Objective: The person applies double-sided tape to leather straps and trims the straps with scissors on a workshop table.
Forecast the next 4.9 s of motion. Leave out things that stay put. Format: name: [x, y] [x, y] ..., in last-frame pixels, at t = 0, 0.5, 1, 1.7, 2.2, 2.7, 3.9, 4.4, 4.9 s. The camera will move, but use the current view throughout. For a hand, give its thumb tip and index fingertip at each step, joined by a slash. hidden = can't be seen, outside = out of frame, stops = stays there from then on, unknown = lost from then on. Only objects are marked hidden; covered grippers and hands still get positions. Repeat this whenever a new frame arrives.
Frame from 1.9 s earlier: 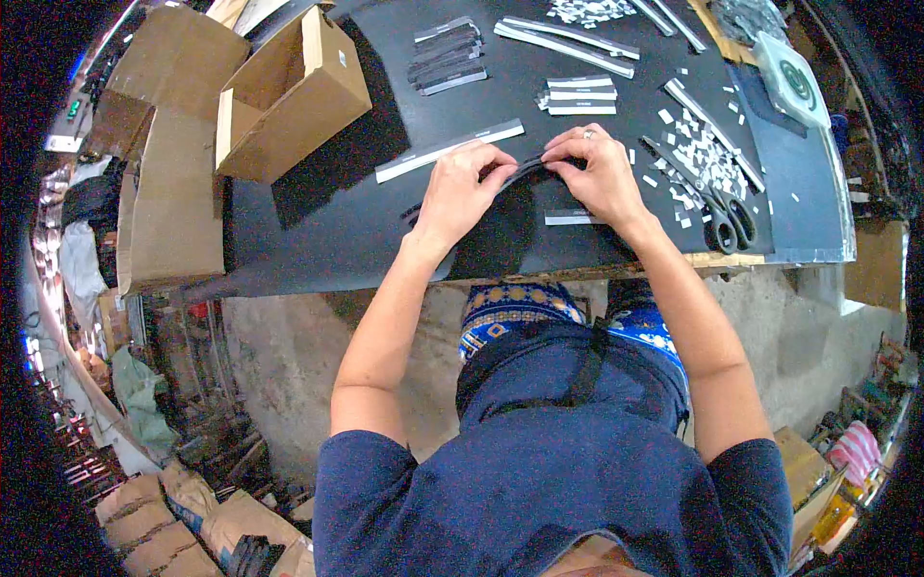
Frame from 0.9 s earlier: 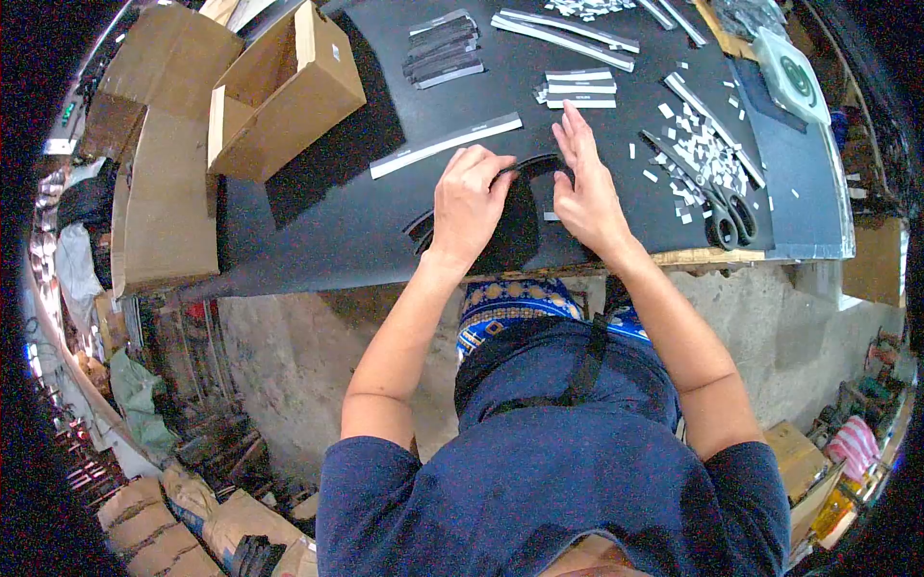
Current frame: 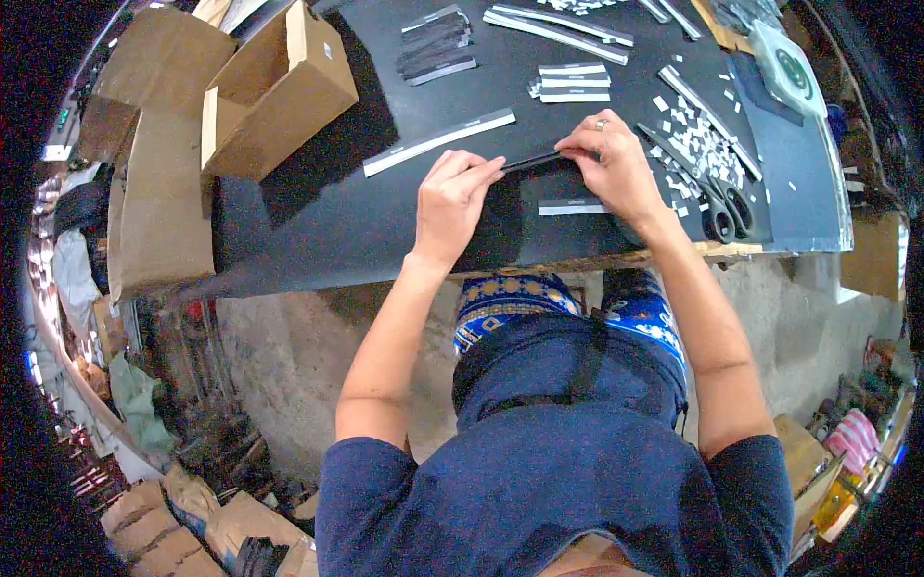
bunch of long black leather straps with white tape: [505, 167] [516, 166] [507, 168] [503, 169] [501, 170] [502, 173] [504, 173] [538, 176] [563, 181]
short leather strap with white tape: [573, 208] [573, 208] [570, 207] [545, 164] [544, 163] [544, 162] [542, 162] [570, 166] [598, 170]
left hand: [496, 177]/[499, 160] [516, 169]/[519, 159] [516, 165]/[518, 157] [516, 167]/[523, 153] [514, 167]/[524, 153] [512, 172]/[527, 156] [520, 169]/[526, 157] [577, 178]/[576, 172] [595, 168]/[590, 171]
right hand: [571, 152]/[562, 147] [580, 159]/[577, 151] [593, 209]/[598, 193] [560, 163]/[564, 155] [558, 167]/[561, 159] [557, 168]/[564, 161] [559, 162]/[543, 130] [591, 172]/[590, 133] [708, 198]/[713, 172]

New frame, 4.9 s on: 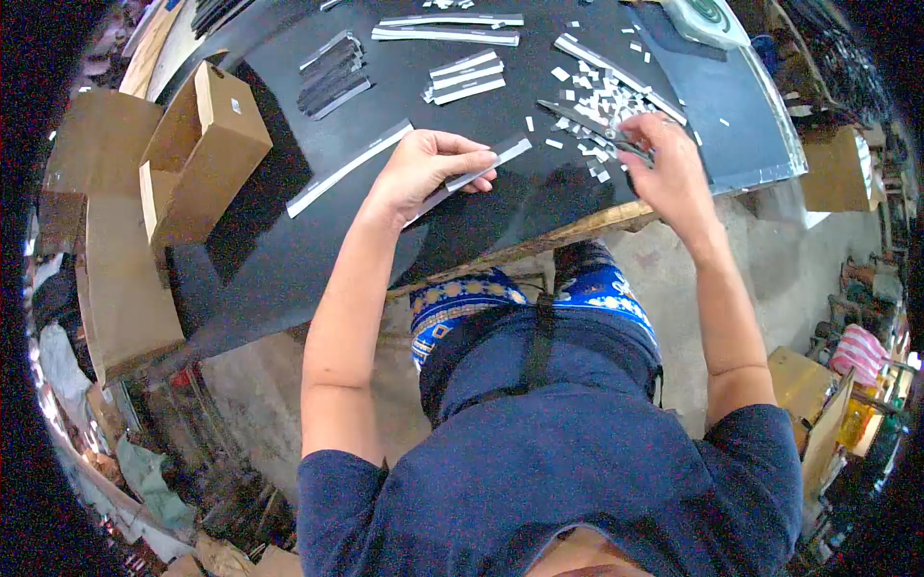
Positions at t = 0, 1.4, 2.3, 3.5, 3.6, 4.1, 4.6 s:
bunch of long black leather straps with white tape: [465, 177] [461, 176] [458, 178] [476, 190] [481, 195] [473, 183] [466, 196]
short leather strap with white tape: [500, 157] [493, 153] [490, 155] [508, 181] [511, 190] [513, 195] [510, 224]
black-handled scissors: [614, 137] [564, 178] [558, 173] [570, 130] [563, 136] [560, 155] [569, 182]
left hand: [492, 157]/[492, 160] [491, 144]/[496, 149] [490, 144]/[495, 148] [513, 172]/[513, 173] [522, 182]/[520, 183] [497, 216]/[495, 217] [480, 210]/[497, 203]
right hand: [624, 156]/[623, 128] [554, 223]/[563, 199] [539, 210]/[550, 190] [551, 183]/[559, 143] [546, 179]/[552, 138] [544, 203]/[547, 163] [532, 237]/[546, 196]

